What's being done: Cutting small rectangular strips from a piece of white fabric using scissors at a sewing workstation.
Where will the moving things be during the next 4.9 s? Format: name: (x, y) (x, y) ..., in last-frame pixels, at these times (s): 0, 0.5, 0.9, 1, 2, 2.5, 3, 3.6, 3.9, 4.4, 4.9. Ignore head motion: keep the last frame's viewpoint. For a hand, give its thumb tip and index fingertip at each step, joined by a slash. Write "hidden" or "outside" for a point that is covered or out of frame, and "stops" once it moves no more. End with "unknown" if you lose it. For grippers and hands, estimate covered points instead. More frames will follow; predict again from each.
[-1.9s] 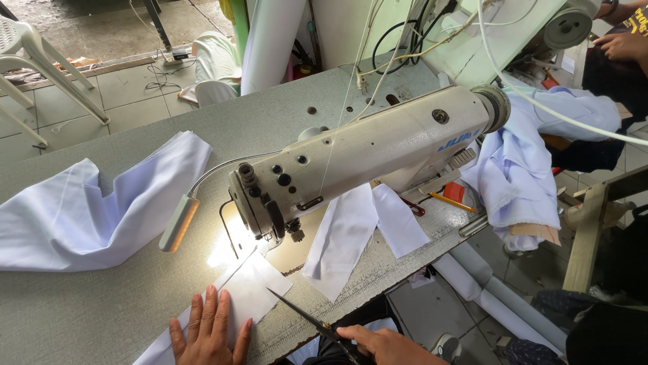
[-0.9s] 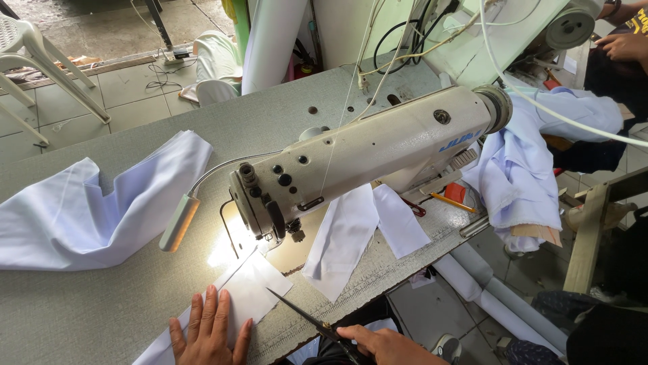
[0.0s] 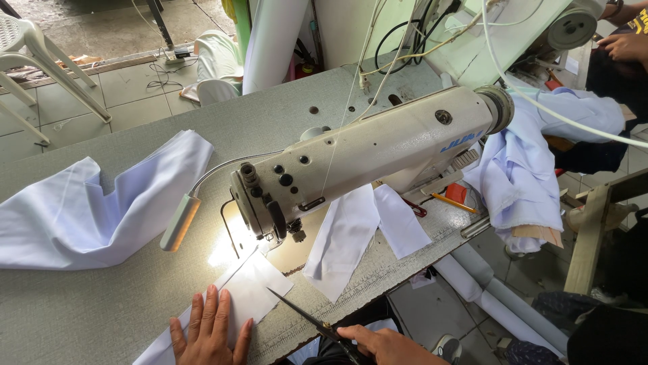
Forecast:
black scissors: (324, 328) (324, 329) (324, 329) (324, 329) (324, 329) (327, 331) (335, 337) (332, 341) (331, 341) (339, 340) (329, 348)
white fabric piece with folded hem: (231, 302) (231, 302) (231, 302) (231, 302) (231, 302) (228, 308) (223, 305) (215, 306) (215, 306) (203, 321) (210, 327)
left hand: (250, 321)/(223, 292) (251, 321)/(223, 291) (250, 321)/(223, 291) (250, 321)/(223, 291) (250, 320)/(223, 291) (244, 325)/(215, 300) (254, 323)/(213, 291) (247, 315)/(210, 288) (248, 316)/(210, 288) (248, 314)/(213, 288) (253, 322)/(221, 295)
right hand: outside/(335, 326) outside/(336, 327) outside/(335, 327) outside/(334, 327) outside/(336, 328) outside/(343, 331) outside/(352, 337) outside/(346, 339) outside/(347, 340) outside/(349, 344) outside/(339, 355)

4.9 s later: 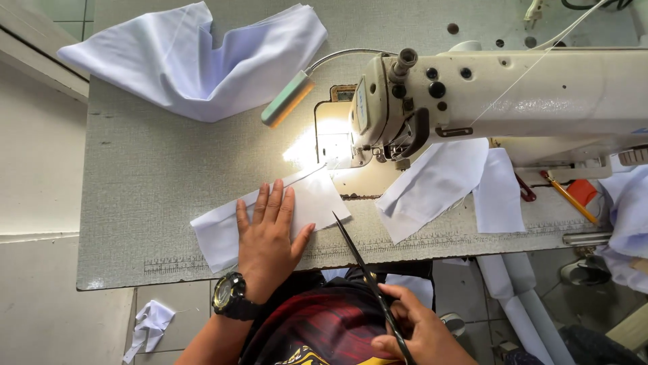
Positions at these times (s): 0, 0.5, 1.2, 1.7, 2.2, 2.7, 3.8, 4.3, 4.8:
black scissors: (371, 280) (365, 276) (354, 268) (349, 264) (346, 262) (348, 263) hidden (425, 267) (370, 253)
white fabric piece with folded hem: (273, 213) (275, 222) (279, 238) (278, 243) (279, 250) (274, 249) (238, 210) (256, 215) (246, 218)
left hand: (311, 226)/(291, 189) (313, 236)/(293, 200) (314, 255)/(294, 217) (314, 260)/(293, 223) (312, 266)/(294, 232) (306, 264)/(288, 230) (216, 207)/(213, 206) (240, 214)/(229, 188) (230, 212)/(228, 204)
right hand: (374, 342)/(376, 289) (362, 332)/(368, 283) (353, 319)/(358, 275) (345, 315)/(351, 269) (344, 312)/(349, 268) (348, 313)/(352, 269) (397, 331)/(386, 278) (437, 322)/(427, 275) (385, 306)/(377, 260)

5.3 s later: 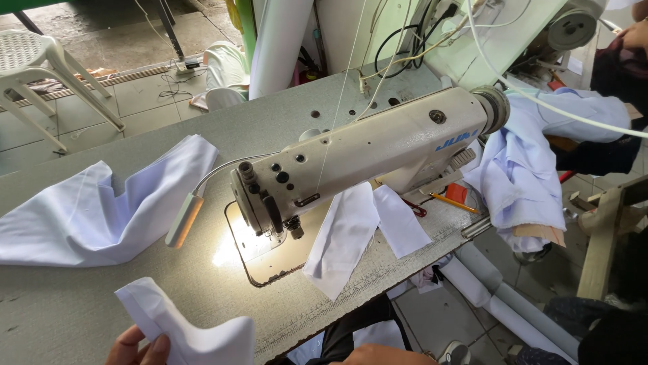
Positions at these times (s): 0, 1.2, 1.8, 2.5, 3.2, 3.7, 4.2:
black scissors: hidden (359, 286) (343, 288) (333, 288) stops
right hand: outside/(309, 346) (368, 337)/(368, 291) (348, 330)/(350, 294) (334, 327)/(335, 295) stops

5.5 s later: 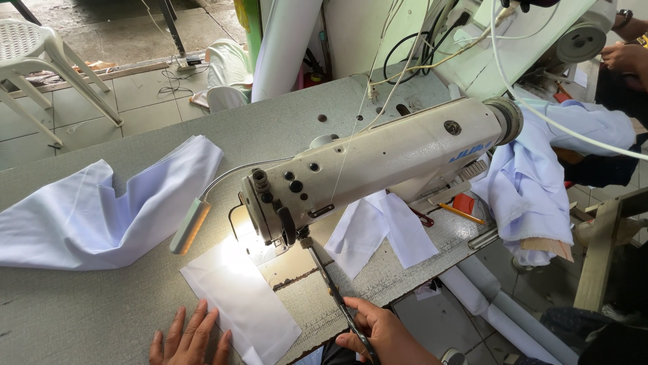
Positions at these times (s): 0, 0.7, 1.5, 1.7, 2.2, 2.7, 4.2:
black scissors: (336, 296) (336, 296) (337, 296) (337, 296) (336, 297) (335, 296) (337, 282)
right hand: (338, 336)/(339, 301) (338, 336)/(340, 300) (340, 337)/(343, 300) (340, 340)/(343, 301) (339, 339)/(339, 300) (338, 337)/(338, 301) (347, 311)/(339, 287)

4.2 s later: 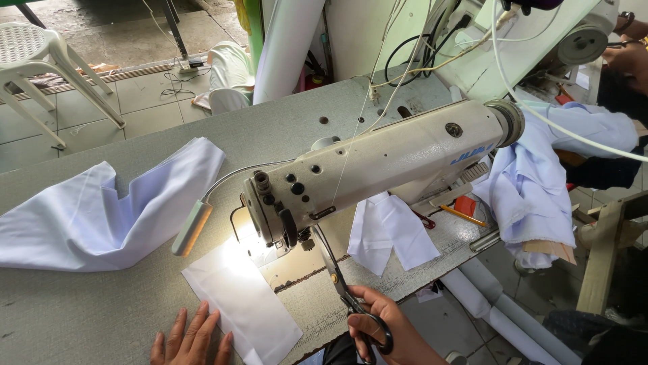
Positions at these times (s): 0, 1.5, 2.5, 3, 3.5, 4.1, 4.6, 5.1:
black scissors: (339, 284) (324, 276) (328, 281) (330, 286) (330, 284) (332, 287) outside outside
left hand: (226, 331)/(214, 311) (251, 330)/(234, 307) (257, 332)/(234, 304) (257, 338)/(234, 308) (256, 337)/(233, 308) (257, 339)/(233, 310) (262, 336)/(225, 310) (268, 341)/(230, 309)
right hand: (349, 313)/(340, 289) (322, 305)/(328, 280) (323, 308)/(332, 276) (325, 312)/(331, 280) (326, 314)/(331, 281) (330, 318)/(334, 284) outside outside

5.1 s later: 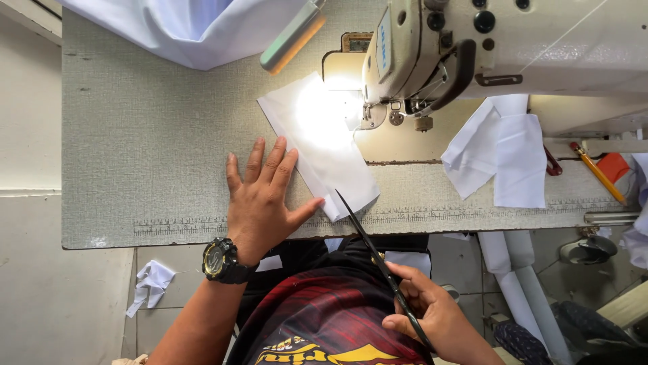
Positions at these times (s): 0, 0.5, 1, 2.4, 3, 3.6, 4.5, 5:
black scissors: (379, 261) (381, 259) (376, 253) (362, 240) (361, 241) (352, 235) (339, 223) (333, 215)
white fabric piece with folded hem: (321, 147) (321, 147) (321, 147) (329, 160) (335, 170) (338, 180) (341, 187) (342, 188)
left hand: (322, 201)/(295, 153) (322, 201)/(294, 153) (323, 205)/(296, 155) (306, 191)/(301, 165) (301, 191)/(300, 165) (300, 192)/(303, 173) (300, 196)/(303, 178) (299, 197)/(303, 180)
right hand: (384, 319)/(385, 264) (388, 320)/(388, 264) (385, 311)/(383, 260) (367, 297)/(370, 248) (364, 296)/(368, 248) (352, 288)/(358, 239) (333, 275)/(343, 231) (325, 266)/(337, 223)

